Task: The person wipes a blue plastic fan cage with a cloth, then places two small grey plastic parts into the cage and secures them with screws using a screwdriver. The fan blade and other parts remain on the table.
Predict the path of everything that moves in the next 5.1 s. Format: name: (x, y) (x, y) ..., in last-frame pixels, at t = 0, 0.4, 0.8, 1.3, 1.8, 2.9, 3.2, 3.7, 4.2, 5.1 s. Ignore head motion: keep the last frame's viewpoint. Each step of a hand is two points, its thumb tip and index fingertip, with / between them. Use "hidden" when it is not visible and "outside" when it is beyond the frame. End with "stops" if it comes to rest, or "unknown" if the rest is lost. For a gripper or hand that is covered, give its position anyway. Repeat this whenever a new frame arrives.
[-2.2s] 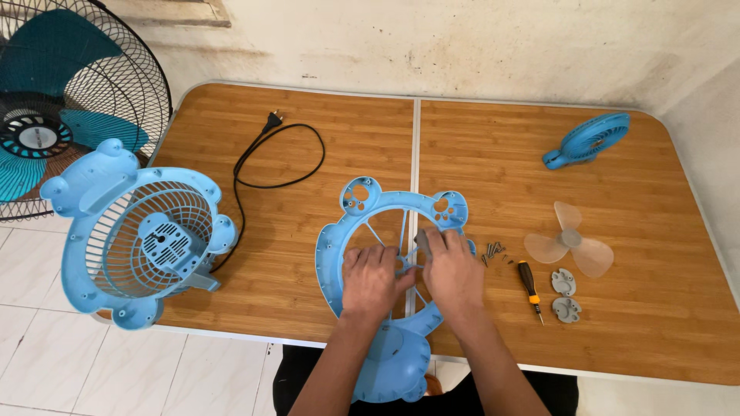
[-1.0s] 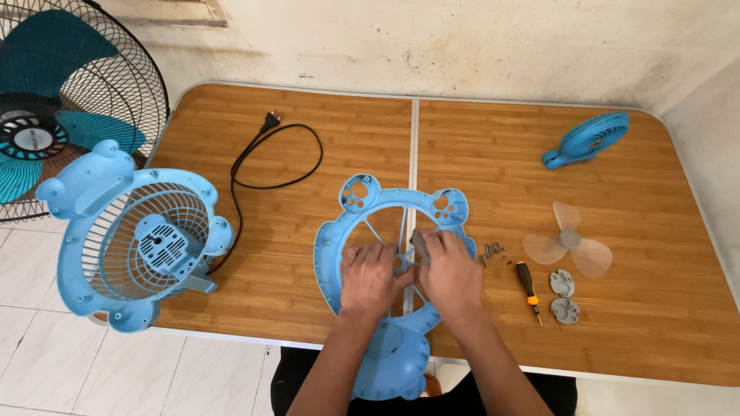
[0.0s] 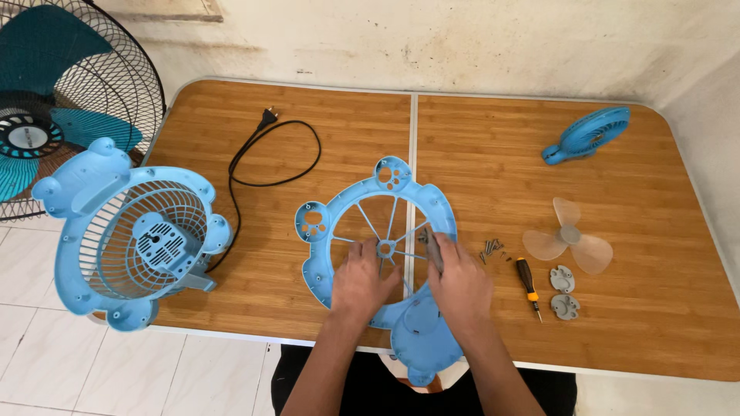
grey cloth: (434, 250) (405, 252) (423, 241) (430, 238) (426, 236) (397, 252) (417, 259) (416, 261) (404, 258) (418, 257)
left hand: (397, 269)/(375, 244) (404, 270)/(382, 244) (403, 261)/(383, 243) (403, 259)/(384, 242) (402, 260)/(383, 243) (397, 265)/(378, 247) (394, 260)/(375, 246) (386, 255)/(373, 247) (387, 263)/(374, 244) (382, 263)/(370, 245)
right hand: (432, 256)/(437, 233) (407, 267)/(406, 239) (423, 249)/(426, 226) (429, 248)/(432, 222) (429, 248)/(431, 224) (400, 260)/(403, 236) (417, 269)/(420, 242) (416, 267)/(421, 245) (404, 266)/(408, 245) (414, 263)/(418, 243)

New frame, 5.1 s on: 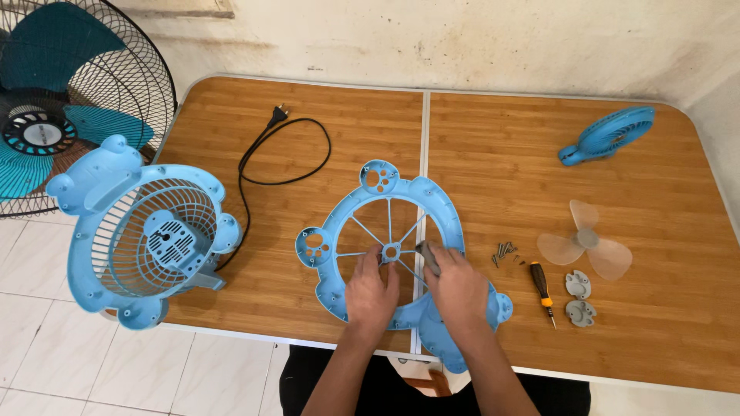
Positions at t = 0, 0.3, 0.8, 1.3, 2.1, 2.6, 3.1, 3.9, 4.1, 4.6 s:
blue bear-shaped spoked fan cage: (391, 252) (394, 250) (406, 255) (412, 254) (413, 252) (413, 255) (413, 258) (406, 247) stops
grey cloth: (429, 258) (431, 257) (421, 253) (421, 269) (430, 259) (421, 265) (407, 255) (404, 253) (406, 267) (411, 257)
left hand: (393, 263)/(380, 245) (396, 264)/(382, 244) (409, 278)/(380, 231) (411, 276)/(379, 222) (411, 278)/(388, 227) (412, 278)/(388, 233) (408, 277)/(389, 232) (404, 273)/(381, 223) stops
right hand: (425, 264)/(429, 243) (428, 265)/(432, 245) (423, 265)/(423, 236) (421, 276)/(414, 251) (427, 270)/(426, 244) (422, 282)/(423, 252) (417, 266)/(414, 244) (411, 268)/(406, 247) (413, 276)/(409, 258) (416, 273)/(413, 247)

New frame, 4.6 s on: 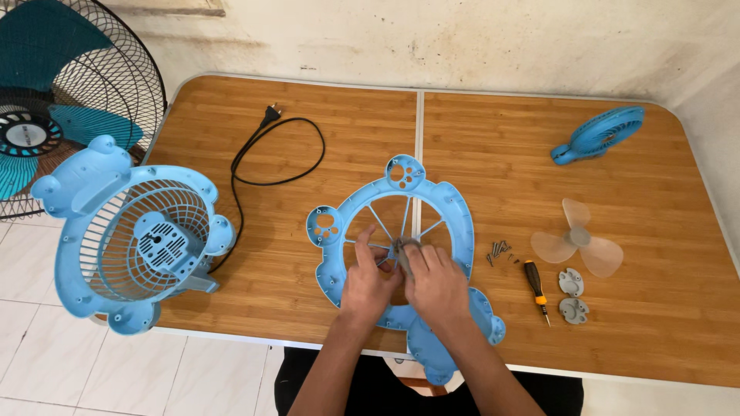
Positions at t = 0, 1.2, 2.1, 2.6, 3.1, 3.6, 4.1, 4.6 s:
blue bear-shaped spoked fan cage: (400, 248) (399, 252) (398, 244) (397, 246) (395, 248) (377, 248) stops
grey cloth: (405, 258) (408, 238) (403, 255) (399, 253) (388, 256) (480, 225) (461, 239) (476, 244)
left hand: (400, 272)/(371, 226) (399, 276)/(377, 231) (398, 268)/(371, 224) (396, 270)/(365, 222) (392, 274)/(360, 224) (379, 265)/(358, 230) (377, 263)/(365, 235) (365, 288)/(359, 251)
right hand: (410, 274)/(407, 248) (413, 261)/(407, 230) (417, 276)/(403, 256) (418, 277)/(403, 253) (404, 282)/(390, 265) (487, 243)/(481, 221) (462, 267)/(460, 231) (432, 299)/(449, 272)

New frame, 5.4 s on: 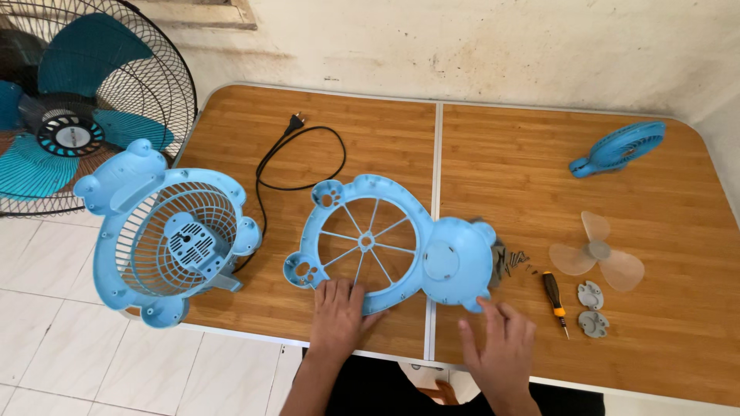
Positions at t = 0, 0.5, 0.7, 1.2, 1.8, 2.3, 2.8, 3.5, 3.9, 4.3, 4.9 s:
blue bear-shaped spoked fan cage: (367, 240) (383, 229) (399, 233) (404, 257) (410, 257) (417, 254) (417, 254) (417, 254) (417, 254) (417, 254) (407, 248)
small grey plastic disc: (593, 324) (593, 324) (593, 324) (593, 324) (593, 324) (631, 325) (637, 326) (505, 304) (469, 301) (465, 307) (458, 294)
left hand: (383, 313)/(361, 292) (423, 301)/(410, 267) (440, 307)/(414, 259) (403, 319)/(378, 265) (423, 315)/(379, 271) (522, 325)/(505, 282) (590, 348)/(598, 316) (513, 319)/(508, 294) (481, 322)/(473, 279) (447, 330)/(458, 289) (448, 318)/(447, 278)
right hand: (462, 320)/(481, 294) (430, 279)/(455, 249) (462, 261)/(482, 234) (465, 246)/(464, 225) (463, 297)/(471, 272) (620, 330)/(646, 317) (626, 331)/(653, 318) (519, 329)/(528, 303) (482, 303)/(477, 286) (477, 311)/(477, 295) (468, 298)/(468, 281)

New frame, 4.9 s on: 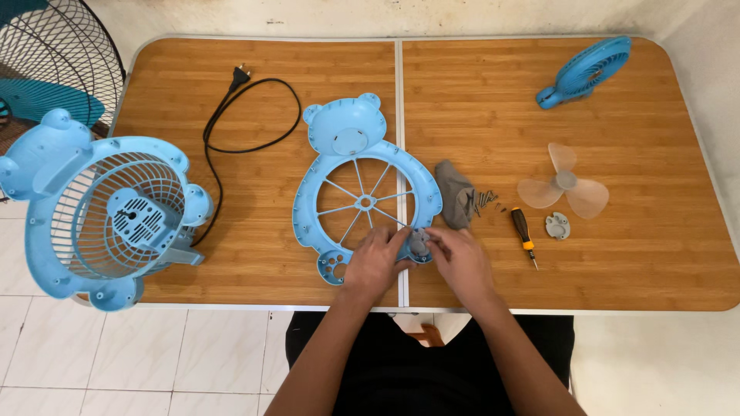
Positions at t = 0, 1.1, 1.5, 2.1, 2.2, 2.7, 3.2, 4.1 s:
small grey plastic disc: (420, 243) (414, 241) (412, 232) (408, 236) (406, 237) (409, 243) stops
left hand: (411, 267)/(407, 229) (402, 241)/(400, 233) (413, 250)/(406, 240) (415, 257)/(412, 245) (413, 259)/(411, 246) (406, 263)/(401, 237) (404, 262)/(404, 237) (410, 252)/(403, 238)
right hand: (428, 246)/(428, 229) (431, 237)/(421, 228) (428, 233)/(422, 221) (419, 243)/(414, 226) (416, 243)/(411, 227) (413, 243)/(412, 232) (417, 244)/(415, 232) (418, 245)/(417, 238)

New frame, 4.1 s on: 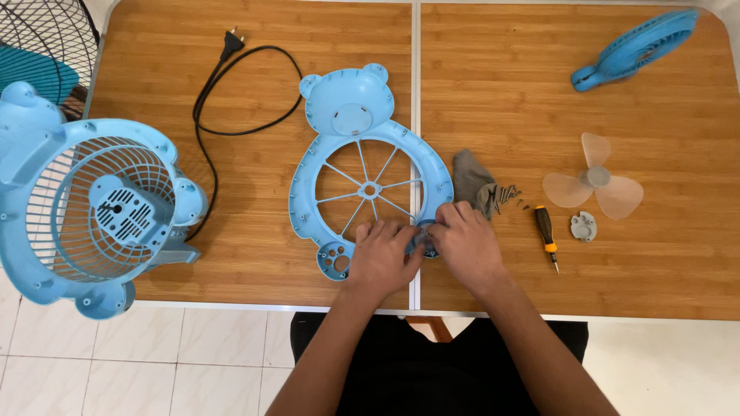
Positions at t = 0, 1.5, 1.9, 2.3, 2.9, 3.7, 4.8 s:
left hand: (422, 249)/(414, 233) (425, 231)/(426, 225) (422, 227)/(421, 224) (425, 233)/(422, 223) (428, 231)/(424, 222) (415, 231)/(422, 225) (434, 238)/(417, 214)
right hand: (431, 241)/(430, 233) (441, 232)/(444, 208) (440, 230)/(439, 207) (433, 233)/(438, 210) (432, 229)/(438, 209) (424, 239)/(435, 210) (545, 234)/(551, 223)

